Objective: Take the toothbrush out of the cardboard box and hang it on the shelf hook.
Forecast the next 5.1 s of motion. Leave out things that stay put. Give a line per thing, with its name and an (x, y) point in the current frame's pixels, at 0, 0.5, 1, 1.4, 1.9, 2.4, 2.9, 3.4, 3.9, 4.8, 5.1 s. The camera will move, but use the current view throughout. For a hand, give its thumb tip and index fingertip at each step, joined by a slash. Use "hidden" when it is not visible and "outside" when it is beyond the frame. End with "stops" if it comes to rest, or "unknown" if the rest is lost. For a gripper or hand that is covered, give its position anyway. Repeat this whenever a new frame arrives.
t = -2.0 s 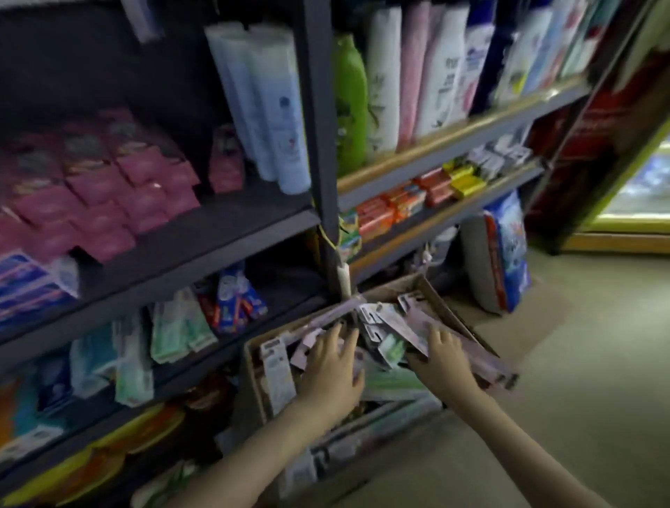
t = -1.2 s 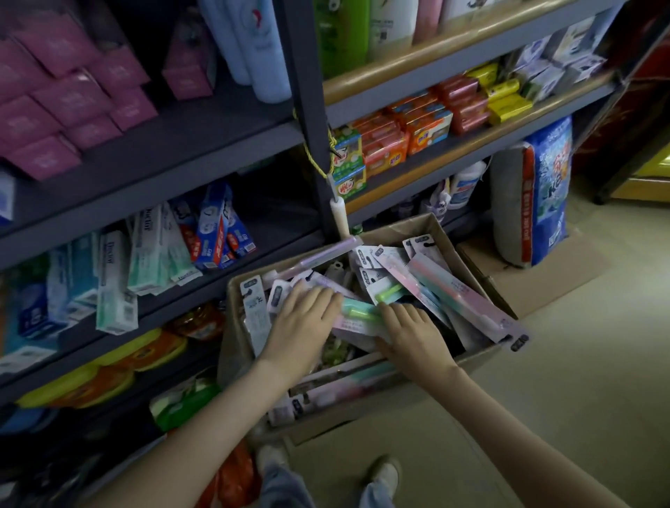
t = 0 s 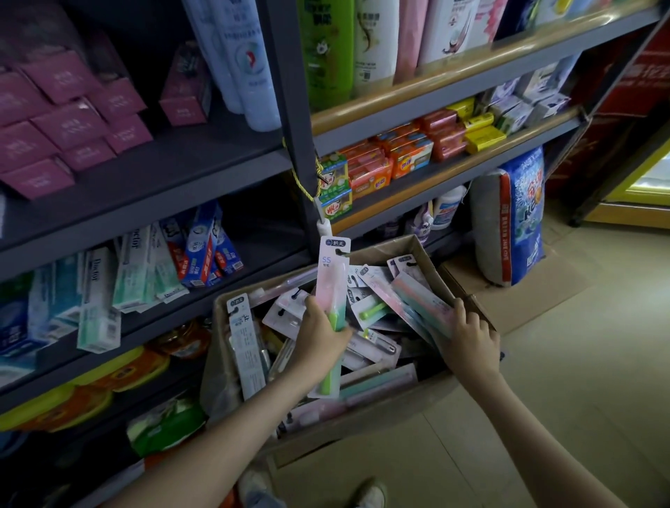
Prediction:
green toothbrush in pink-green pack: (331, 317) (262, 314) (232, 325) (208, 314) outside hidden hidden hidden hidden hidden hidden
toothbrush in pink-green pack: (434, 312) (358, 346) (329, 331) (333, 315) outside hidden hidden hidden hidden hidden hidden
left hand: (347, 326)/(318, 299) (282, 325)/(256, 309) (257, 334)/(233, 313) (237, 325)/(214, 303) outside unknown
right hand: (439, 332)/(463, 297) (414, 337)/(375, 316) (317, 331)/(355, 298) (328, 322)/(369, 281) (103, 166)/(93, 44) unknown

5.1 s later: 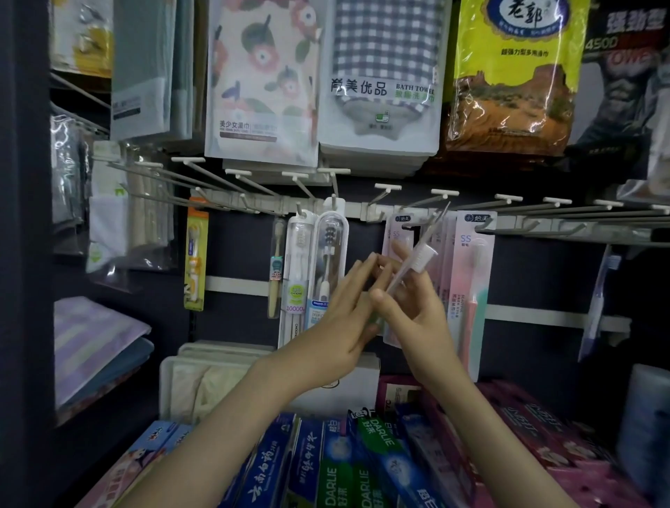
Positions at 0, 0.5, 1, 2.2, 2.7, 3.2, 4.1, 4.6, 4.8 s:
green toothbrush in pink-green pack: (403, 274) (404, 290) (397, 282) hidden hidden hidden hidden hidden hidden
left hand: (387, 317)/(396, 264) (348, 289)/(351, 241) (345, 288)/(351, 242) outside outside outside outside outside outside
right hand: (371, 292)/(385, 252) (388, 285)/(419, 258) (382, 261)/(411, 258) outside outside outside outside outside outside

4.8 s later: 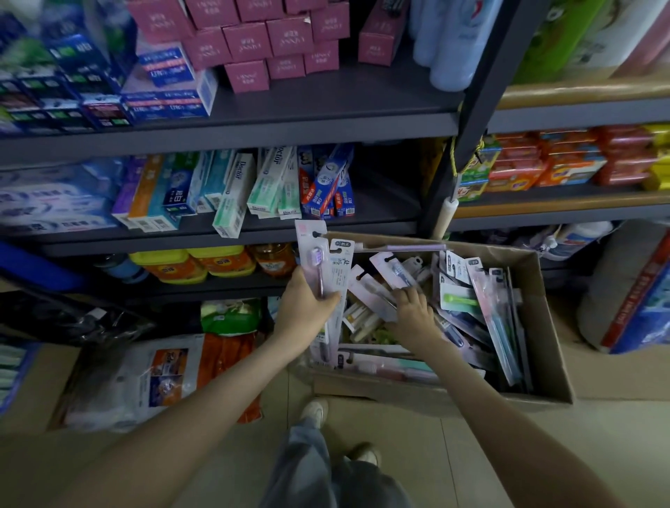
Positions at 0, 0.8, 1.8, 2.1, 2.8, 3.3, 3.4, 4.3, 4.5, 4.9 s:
purple toothbrush in lilac pack: (317, 288) (257, 69) outside outside outside outside outside outside outside outside
gray toothbrush in lilac pack: (410, 293) (378, 80) outside outside outside outside outside hidden hidden hidden
left hand: (339, 290)/(318, 278) (288, 69)/(233, 37) outside outside outside outside outside unknown
right hand: (387, 320)/(394, 289) (361, 128)/(401, 48) outside outside outside outside outside outside outside outside

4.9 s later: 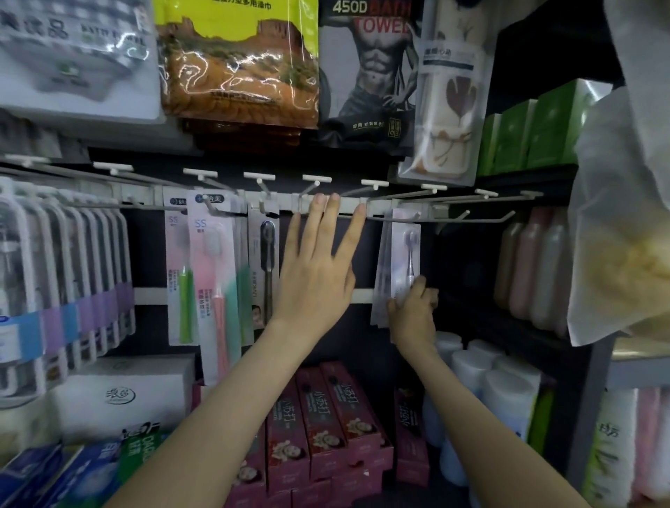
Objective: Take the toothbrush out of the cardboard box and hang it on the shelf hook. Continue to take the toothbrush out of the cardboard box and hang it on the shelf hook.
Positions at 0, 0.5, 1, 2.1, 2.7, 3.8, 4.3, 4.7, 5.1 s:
blue toothbrush in lilac pack: hidden outside outside outside outside outside outside (262, 346) (102, 321)
toothbrush in pink pack with gray back: hidden outside outside outside outside outside outside (403, 358) (262, 299)
left hand: (341, 261)/(352, 205) outside outside outside outside outside outside (298, 316)/(238, 292) (133, 287)/(77, 285)
right hand: (391, 300)/(421, 280) outside outside outside outside outside outside/(486, 471) (376, 359)/(425, 270) (251, 325)/(254, 248)

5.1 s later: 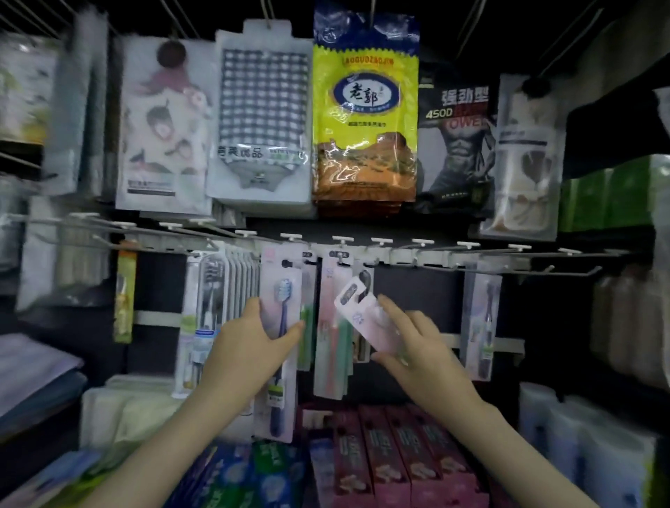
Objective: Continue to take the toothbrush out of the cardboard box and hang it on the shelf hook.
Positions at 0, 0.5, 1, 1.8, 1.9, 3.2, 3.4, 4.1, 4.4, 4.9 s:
blue toothbrush in lilac pack: (278, 337) (184, 307) (168, 319) (306, 333) (342, 338) (504, 321) (496, 321) hidden hidden hidden
toothbrush in pink pack with gray back: (382, 330) (286, 322) (293, 309) (298, 307) stops
left hand: (300, 315)/(263, 312) (204, 293)/(167, 287) (188, 305)/(147, 288) (332, 327)/(299, 334) (364, 329)/(334, 336) (439, 285)/(432, 249) (438, 290)/(434, 254) outside outside outside
right hand: (372, 350)/(377, 292) (273, 347)/(295, 293) (281, 294)/(311, 266) (322, 380)/(333, 329) (356, 390)/(374, 337) (489, 330)/(520, 313) (481, 332)/(512, 313) outside outside outside

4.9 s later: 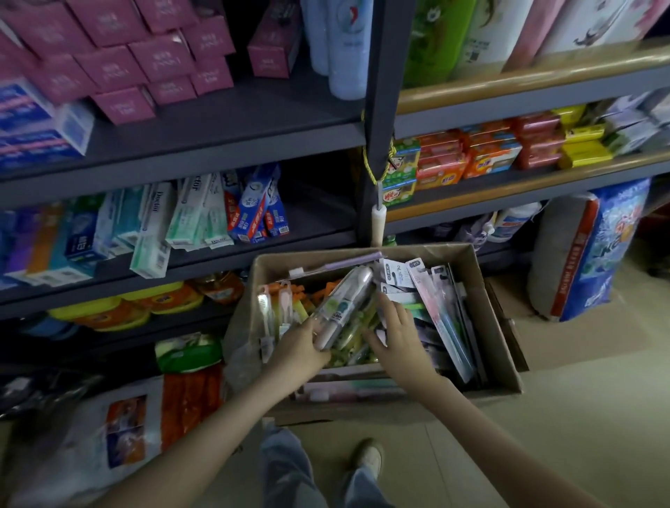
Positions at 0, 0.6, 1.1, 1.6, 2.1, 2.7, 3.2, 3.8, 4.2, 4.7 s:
toothbrush in slim clear tube: (343, 309) (270, 283) (289, 288) (292, 286) (286, 303) (173, 414) hidden hidden hidden hidden
toothbrush in clear plastic case: (333, 304) (326, 310) (312, 320) (317, 317) (328, 320) (20, 206) hidden hidden hidden hidden
left hand: (330, 350)/(328, 327) (264, 325)/(251, 314) (274, 328)/(271, 308) (280, 326)/(276, 306) (302, 329)/(309, 319) (55, 298)/(41, 223) unknown
right hand: (363, 327)/(375, 290) (339, 344)/(311, 319) (312, 319)/(315, 301) (292, 305)/(343, 275) (309, 318)/(358, 264) outside unknown

